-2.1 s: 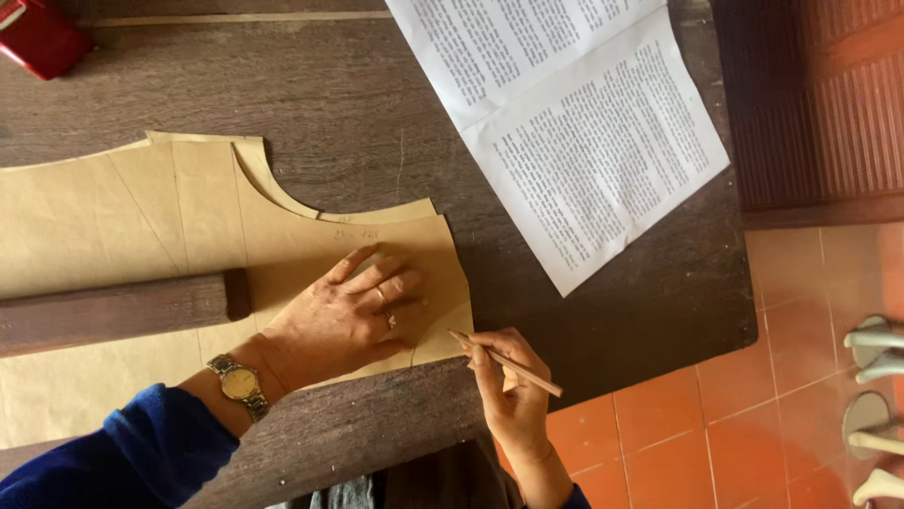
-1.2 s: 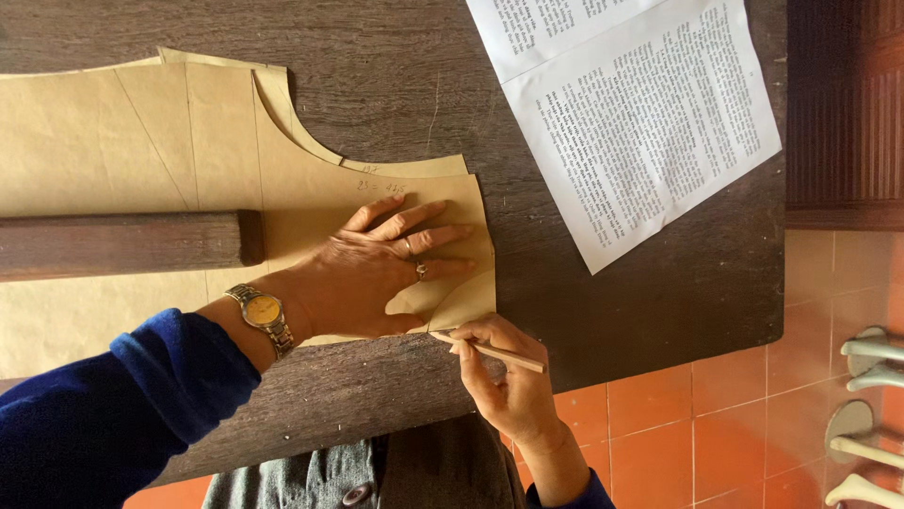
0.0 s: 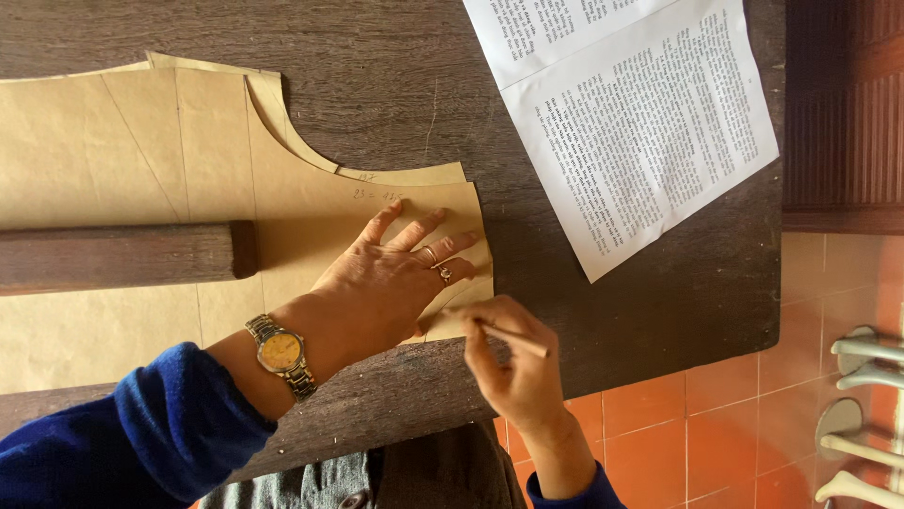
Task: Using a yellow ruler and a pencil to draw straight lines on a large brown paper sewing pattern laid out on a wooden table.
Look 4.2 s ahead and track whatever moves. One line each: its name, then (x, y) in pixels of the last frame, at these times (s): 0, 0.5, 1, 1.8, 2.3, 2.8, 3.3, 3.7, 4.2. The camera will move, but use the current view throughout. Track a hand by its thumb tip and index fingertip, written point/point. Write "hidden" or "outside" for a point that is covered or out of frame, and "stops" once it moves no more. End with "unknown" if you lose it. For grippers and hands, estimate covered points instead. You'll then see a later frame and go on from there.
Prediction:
wooden pencil: (501, 334) (513, 323) (546, 311) (556, 313) (554, 308) (550, 285) (551, 283) (552, 287) (552, 277)
right hand: (467, 326)/(459, 320) (485, 311)/(472, 303) (520, 294)/(509, 290) (534, 300)/(521, 295) (532, 294)/(519, 288) (529, 270)/(515, 262) (533, 271)/(522, 253) (534, 276)/(523, 251) (531, 269)/(522, 243)

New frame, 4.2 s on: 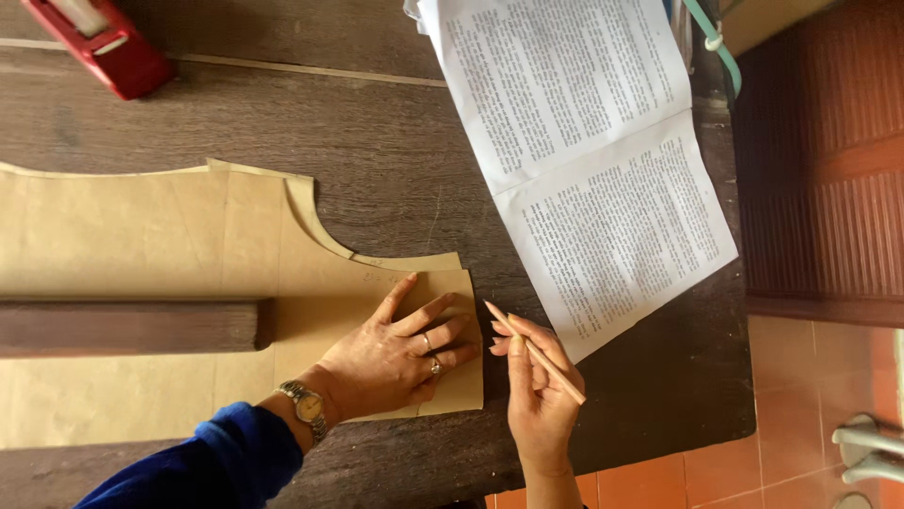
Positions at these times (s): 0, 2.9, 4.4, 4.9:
wooden pencil: (535, 352) (500, 422) (604, 313) (530, 309)
left hand: (441, 385)/(477, 349) outside (410, 262)/(412, 247) (409, 251)/(415, 249)
right hand: (517, 344)/(510, 320) (486, 440)/(483, 398) (605, 295)/(581, 267) (508, 293)/(509, 284)

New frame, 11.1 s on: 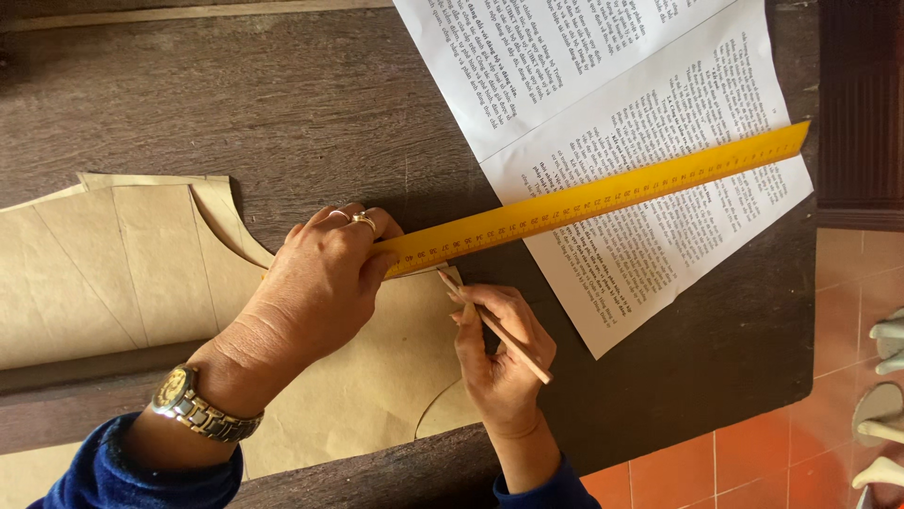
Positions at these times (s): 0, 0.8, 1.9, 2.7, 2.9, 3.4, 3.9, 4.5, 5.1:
wooden pencil: (496, 327) (541, 472) outside (650, 507) outside (722, 459) (772, 406) (751, 362) (706, 335)
yellow ruler: (538, 213) (622, 390) (569, 503) (810, 342) (811, 363) hidden (244, 211) (136, 191) (191, 359)
white printed paper sheet: (606, 91) (606, 91) (606, 91) (606, 91) (606, 91) (606, 91) (606, 91) (606, 91) (630, 108)
left hand: (379, 254)/(392, 246) (474, 475)/(476, 454) (459, 360)/(449, 284) (484, 192)/(481, 141) (505, 144)/(486, 84) (486, 251)/(488, 266) (148, 219)/(51, 246) (89, 227)/(69, 199) (476, 319)/(463, 276)
right hand: (470, 306)/(463, 296) (486, 460)/(550, 413) outside (597, 478)/(649, 473) (617, 472)/(672, 473) (653, 387)/(649, 375) (754, 384)/(753, 363) (702, 339)/(731, 328) (673, 311)/(698, 313)

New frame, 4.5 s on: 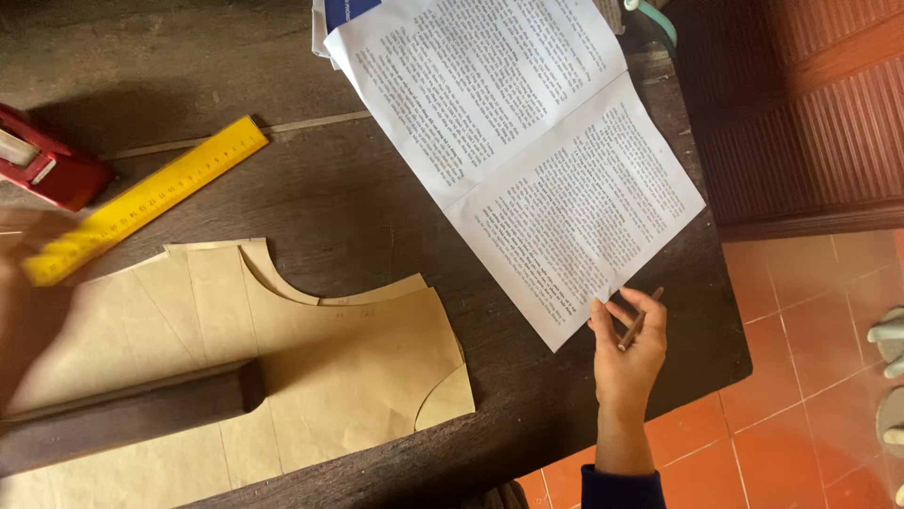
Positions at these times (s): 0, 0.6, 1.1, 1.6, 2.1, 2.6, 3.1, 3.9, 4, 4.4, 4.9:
wooden pencil: (640, 320) (616, 308) (583, 273) (561, 278) (553, 280) (551, 281) (540, 258) (501, 256) (499, 252) (460, 213) (461, 231)
yellow ruler: (134, 209) (154, 264) stops
white printed paper sheet: (537, 140) (519, 127) (515, 124) (494, 126) (486, 124) (485, 124) (507, 121) stops
left hand: (95, 250)/(81, 227) (418, 308)/(405, 272) (420, 298)/(411, 272) (420, 295)/(413, 275) (411, 291)/(414, 283) (409, 285)/(422, 273) (412, 274)/(407, 259) (421, 279)/(409, 278) (411, 276)/(404, 278) (397, 275)/(402, 271) (395, 279)/(405, 271)
right hand: (600, 305)/(623, 295) (586, 291)/(607, 290) (544, 284)/(561, 270) (521, 295)/(536, 278) (515, 298)/(530, 281) (514, 296)/(527, 281) (533, 265)/(499, 251) (483, 253)/(469, 260) (483, 253)/(468, 254) (445, 217)/(447, 242) (438, 209)/(450, 254)

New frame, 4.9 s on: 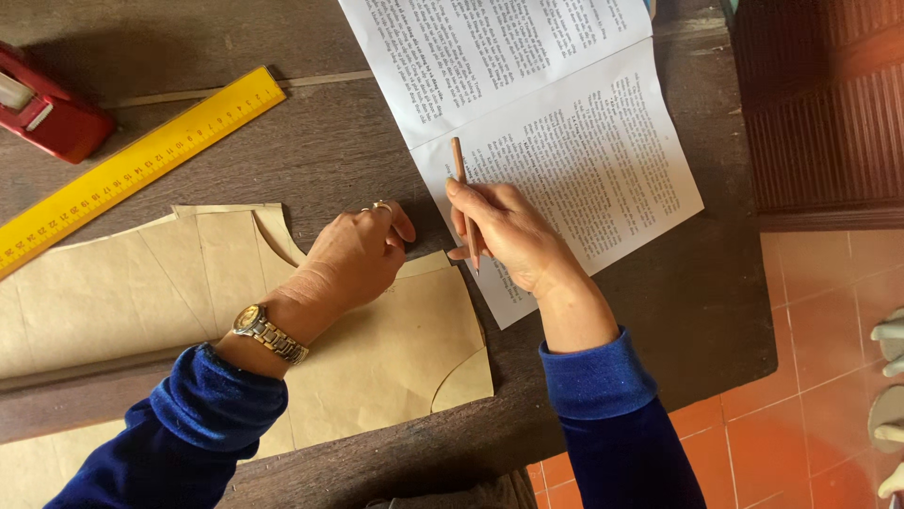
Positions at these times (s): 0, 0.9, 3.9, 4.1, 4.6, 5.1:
wooden pencil: (466, 206) (530, 190) (624, 355) (546, 429) (528, 491) (533, 478)
yellow ruler: (124, 174) (124, 174) hidden (256, 242) (473, 348) (473, 335)
left hand: (392, 248)/(403, 242) (430, 267)/(419, 262) (82, 192)/(65, 141) (341, 284)/(322, 234) (474, 328)/(455, 261) (477, 331)/(473, 267)
right hand: (446, 179)/(451, 228) (513, 198)/(501, 223) (620, 361)/(595, 335) (479, 467)/(520, 393) (496, 487)/(513, 465) (498, 478)/(514, 459)

